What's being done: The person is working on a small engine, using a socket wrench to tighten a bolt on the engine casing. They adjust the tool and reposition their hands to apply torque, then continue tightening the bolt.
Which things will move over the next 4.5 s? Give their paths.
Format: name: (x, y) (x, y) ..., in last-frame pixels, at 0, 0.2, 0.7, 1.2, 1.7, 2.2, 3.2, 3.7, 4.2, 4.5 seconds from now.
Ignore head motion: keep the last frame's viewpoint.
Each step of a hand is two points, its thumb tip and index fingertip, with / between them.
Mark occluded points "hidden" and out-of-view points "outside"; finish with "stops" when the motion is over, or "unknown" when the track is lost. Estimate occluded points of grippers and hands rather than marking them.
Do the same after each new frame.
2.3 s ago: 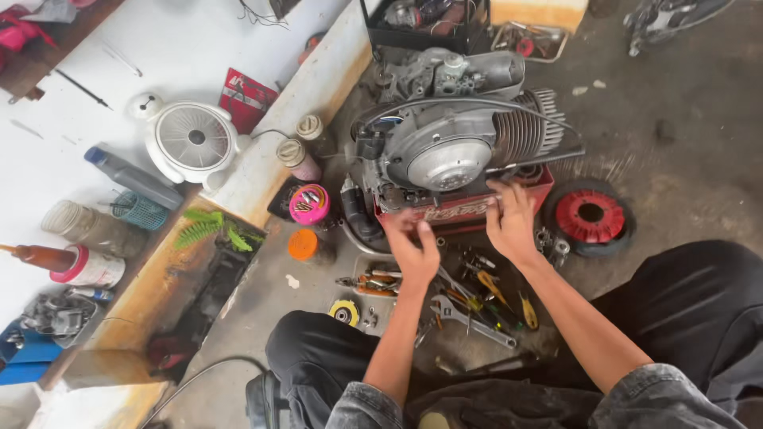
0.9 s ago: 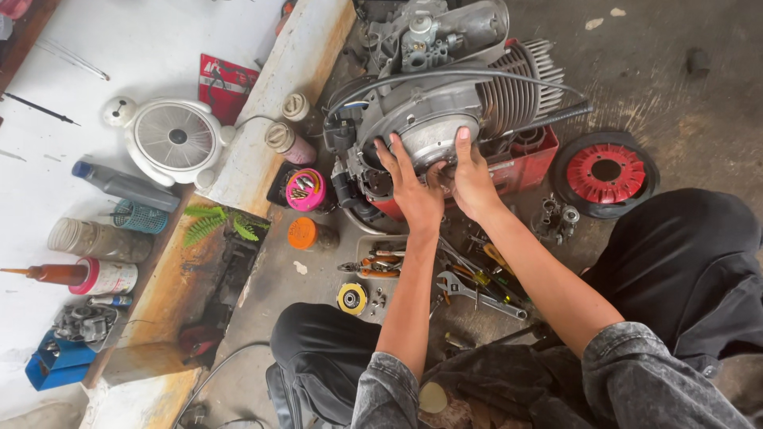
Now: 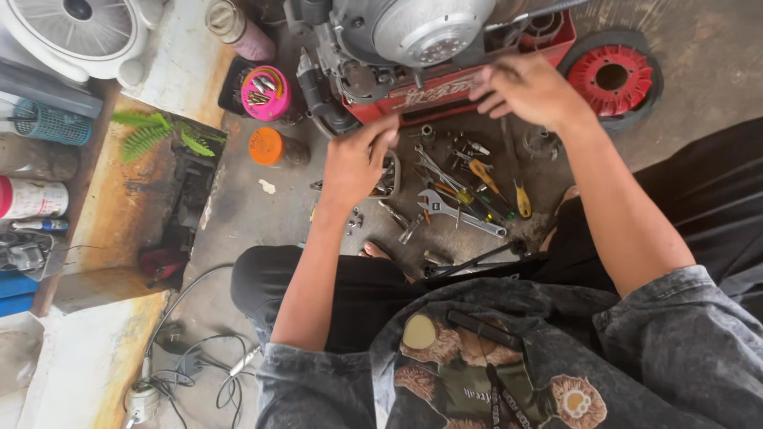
dark cylindrical flywheel puller: (426, 131) (426, 131) (422, 146) (418, 162) (426, 164) stops
left hand: (389, 133)/(397, 121) (361, 138)/(369, 132) (380, 156)/(385, 151) (432, 161)/(417, 139) (440, 168)/(433, 140) (441, 167)/(435, 136) (442, 171)/(447, 138) (443, 171)/(447, 143) stops
right hand: (486, 74)/(476, 85) (447, 133)/(446, 127) (426, 134)/(431, 125) (462, 138)/(458, 141) (491, 152)/(477, 134) (492, 138)/(474, 148) (487, 158)/(476, 143) (479, 154)/(466, 146) (479, 146)/(470, 151) (484, 144)/(477, 163)

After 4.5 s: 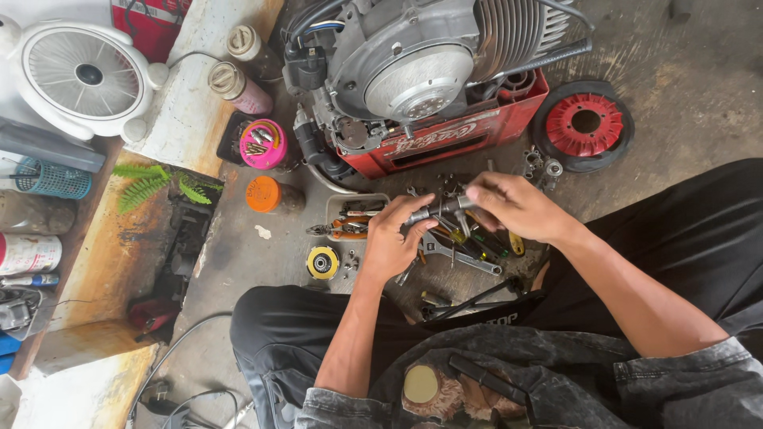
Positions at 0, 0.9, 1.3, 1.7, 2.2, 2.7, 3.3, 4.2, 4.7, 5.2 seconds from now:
right hand: (473, 193)/(468, 209) (472, 190)/(467, 209) (469, 204)/(459, 194) (468, 210)/(457, 189) (469, 190)/(465, 214) (472, 210)/(461, 188) (467, 199)/(456, 200) (469, 189)/(464, 213) (470, 203)/(463, 199) (470, 203)/(464, 190)

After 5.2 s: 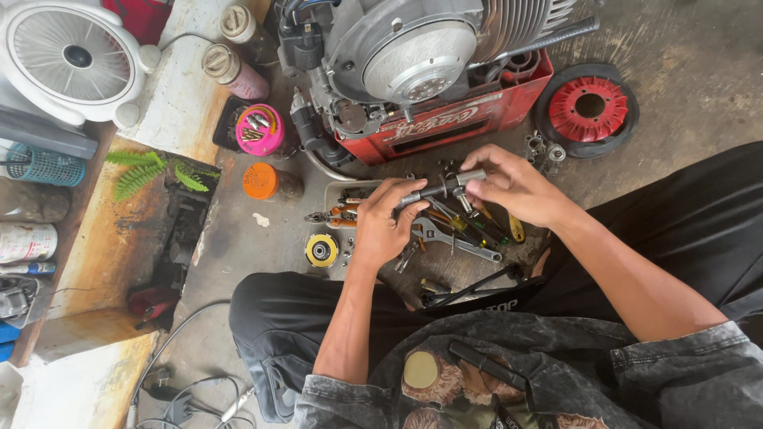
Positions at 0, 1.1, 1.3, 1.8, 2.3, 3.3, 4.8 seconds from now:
right hand: (471, 186)/(464, 174) (471, 185)/(460, 179) (473, 162)/(471, 206) (471, 175)/(466, 191) (470, 179)/(460, 185) (471, 185)/(461, 177) (466, 185)/(455, 178)

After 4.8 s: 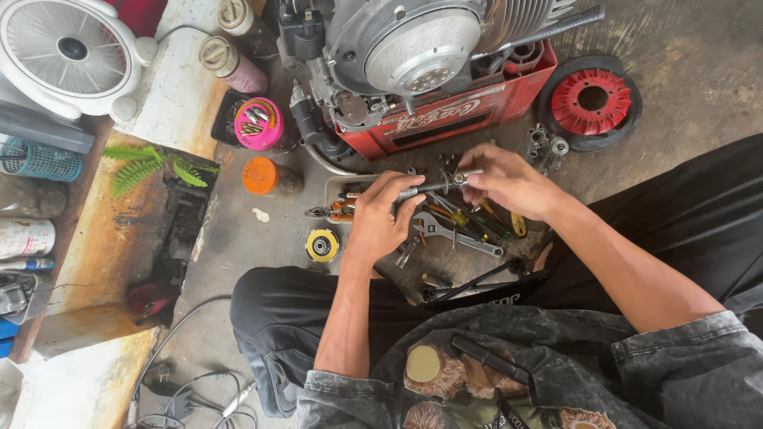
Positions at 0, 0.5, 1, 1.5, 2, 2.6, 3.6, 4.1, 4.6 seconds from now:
dark cylindrical flywheel puller: (410, 193) (410, 192) (407, 192) (406, 192) (403, 193) (401, 191) (362, 185) (389, 192) (429, 149)
three-way socket wrench: (460, 179) (458, 180) (457, 180) (458, 179) (457, 177) (455, 180) (440, 171) (440, 171) hidden
left hand: (421, 195)/(425, 179) (418, 193)/(422, 177) (416, 195)/(420, 178) (416, 194)/(420, 178) (416, 194)/(414, 180) (412, 191)/(413, 178) (364, 190)/(367, 171) (397, 190)/(394, 177) (444, 148)/(429, 151)
right hand: (469, 178)/(458, 171) (470, 162)/(464, 192) (466, 186)/(458, 178) (467, 181)/(456, 169) (464, 186)/(457, 170) (461, 191)/(451, 174) (431, 232)/(434, 223) (434, 236)/(440, 216) (432, 171)/(443, 141)

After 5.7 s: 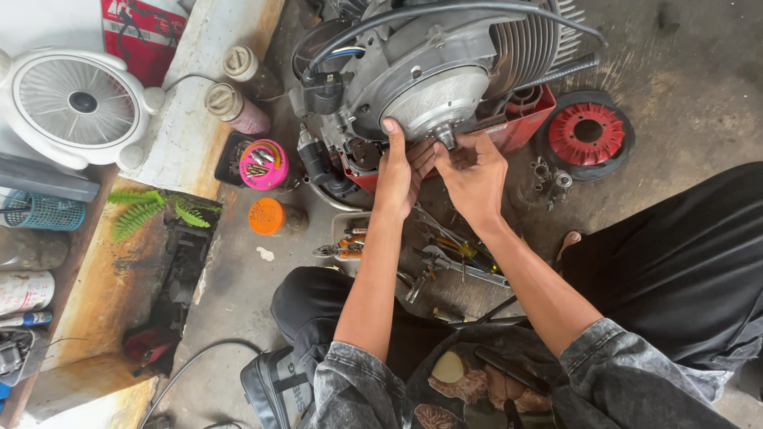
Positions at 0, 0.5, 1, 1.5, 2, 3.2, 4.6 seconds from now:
right hand: (441, 146)/(455, 144) (443, 143)/(451, 147) (441, 146)/(453, 145) (441, 147)/(457, 146) (447, 143)/(450, 152) (439, 143)/(445, 152) (448, 133)/(436, 158)

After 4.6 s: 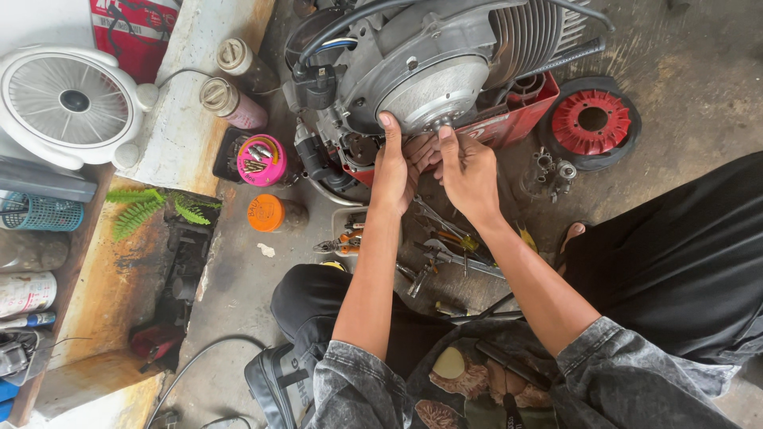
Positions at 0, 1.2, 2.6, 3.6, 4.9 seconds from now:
right hand: (446, 128)/(434, 154) (443, 135)/(453, 139) (442, 131)/(443, 145) (430, 138)/(445, 140) (456, 126)/(441, 147)

